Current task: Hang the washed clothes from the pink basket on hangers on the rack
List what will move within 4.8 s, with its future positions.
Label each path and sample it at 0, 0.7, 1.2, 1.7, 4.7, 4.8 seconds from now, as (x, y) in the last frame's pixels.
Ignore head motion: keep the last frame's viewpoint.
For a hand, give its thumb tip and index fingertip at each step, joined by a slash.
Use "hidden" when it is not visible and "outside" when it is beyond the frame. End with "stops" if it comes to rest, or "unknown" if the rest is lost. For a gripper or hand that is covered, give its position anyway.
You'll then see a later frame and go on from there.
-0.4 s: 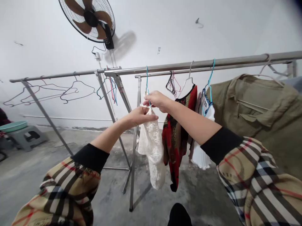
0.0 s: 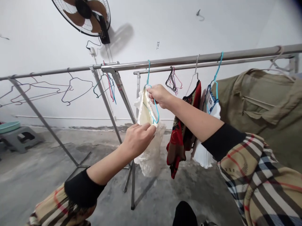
white lace garment: (149, 138) (156, 148) (162, 186) (220, 221) outside outside
white top with blue trim: (207, 132) (207, 132) (207, 132) (207, 132) (228, 123) (228, 123)
turquoise hanger: (152, 97) (152, 94) (145, 95) stops
turquoise hanger: (215, 85) (215, 85) (215, 85) (215, 85) (236, 88) (236, 88)
left hand: (150, 132)/(149, 136) (156, 137)/(157, 134) (190, 160)/(189, 155) (225, 104)/(206, 92) unknown
right hand: (147, 93)/(148, 92) (151, 83)/(152, 84) (183, 171)/(169, 154) (268, 201)/(238, 184) outside outside

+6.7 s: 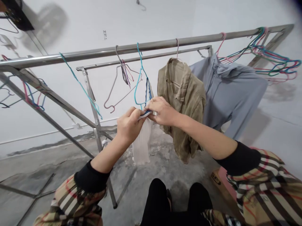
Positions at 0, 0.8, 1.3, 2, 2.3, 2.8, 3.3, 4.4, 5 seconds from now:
white top with blue trim: (143, 129) (193, 175) outside (254, 172) stops
olive green shirt: (182, 107) (182, 107) (183, 96) (178, 107) (173, 115) (179, 136) (168, 175) (171, 197) (173, 184)
pale pink hanger: (177, 60) (177, 60) (181, 57) (176, 65) (173, 57) (171, 81) stops
left hand: (146, 115)/(143, 116) (207, 139)/(197, 133) (201, 82)/(193, 67) (179, 95)/(178, 96) (174, 108)/(176, 107) (181, 114)/(184, 113) (160, 149)/(159, 143) (173, 192)/(163, 164) (170, 172)/(170, 173)
right hand: (147, 115)/(144, 113) (207, 183)/(196, 173) outside (215, 157)/(207, 149) (198, 135)/(191, 125) (186, 90)/(186, 85) (177, 167)/(173, 168) (163, 181)/(157, 180) (188, 179)/(182, 174)

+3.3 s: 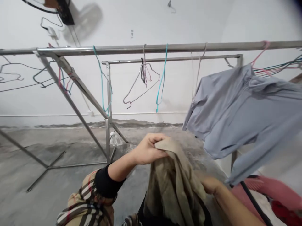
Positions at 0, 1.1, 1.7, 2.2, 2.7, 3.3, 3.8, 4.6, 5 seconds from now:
olive green shirt: (175, 185) (170, 209) (173, 195) (170, 194) (135, 190) (115, 199) (108, 199) (113, 174) (122, 175)
turquoise hanger: (104, 85) (104, 85) (104, 85) (104, 85) (104, 85) (96, 87) (101, 122) outside (154, 181)
left hand: (173, 156)/(172, 149) (174, 204)/(167, 171) (173, 181)/(172, 182) (161, 184)/(160, 172) (123, 177)/(127, 184) (96, 183)/(101, 188) (73, 166)/(80, 165) (94, 144)/(100, 143) (115, 147)/(118, 146)
right hand: (184, 178)/(178, 178) (165, 189)/(158, 186) (191, 194)/(185, 186) (169, 177)/(163, 174) (132, 163)/(128, 155) (84, 91)/(87, 89) (111, 142)/(111, 136) (166, 199)/(160, 206) (153, 173)/(150, 177)

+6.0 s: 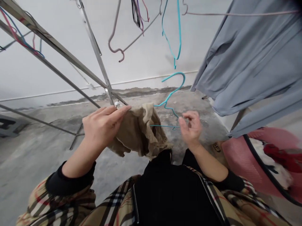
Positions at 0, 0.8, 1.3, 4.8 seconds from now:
olive green shirt: (139, 131) (132, 137) (140, 136) (143, 103)
turquoise hanger: (163, 110) (140, 112) (129, 112) hidden
left hand: (120, 112)/(128, 107) (98, 118)/(101, 113) (105, 125)/(106, 122) unknown
right hand: (178, 119)/(180, 117) (177, 123)/(175, 121) (182, 119)/(181, 102) (273, 145)/(277, 143)

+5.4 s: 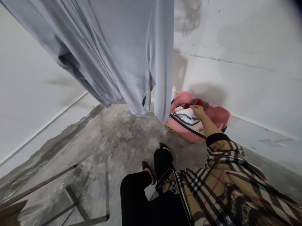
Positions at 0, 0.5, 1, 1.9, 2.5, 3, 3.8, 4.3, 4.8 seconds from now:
white top with blue trim: (196, 118) (209, 111) outside outside outside hidden hidden hidden hidden

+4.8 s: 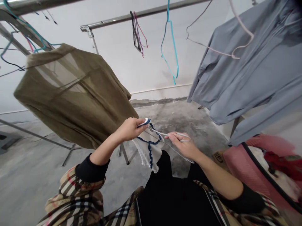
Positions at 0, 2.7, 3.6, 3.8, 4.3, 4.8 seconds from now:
white top with blue trim: (149, 144) (157, 128) (182, 128) (185, 124) (194, 129) (204, 124)
grey hanger: (170, 141) (150, 121) (180, 121) (181, 120) (192, 125) (198, 122)
left hand: (149, 127)/(150, 126) (128, 131)/(130, 127) (167, 141)/(166, 137) (172, 142)/(170, 139) (194, 147)/(190, 144) (202, 146)/(198, 145)
right hand: (169, 135)/(165, 141) (174, 114)/(174, 113) (195, 116)/(194, 119) (193, 113)/(192, 116) (202, 112)/(200, 116) (211, 106)/(209, 110)

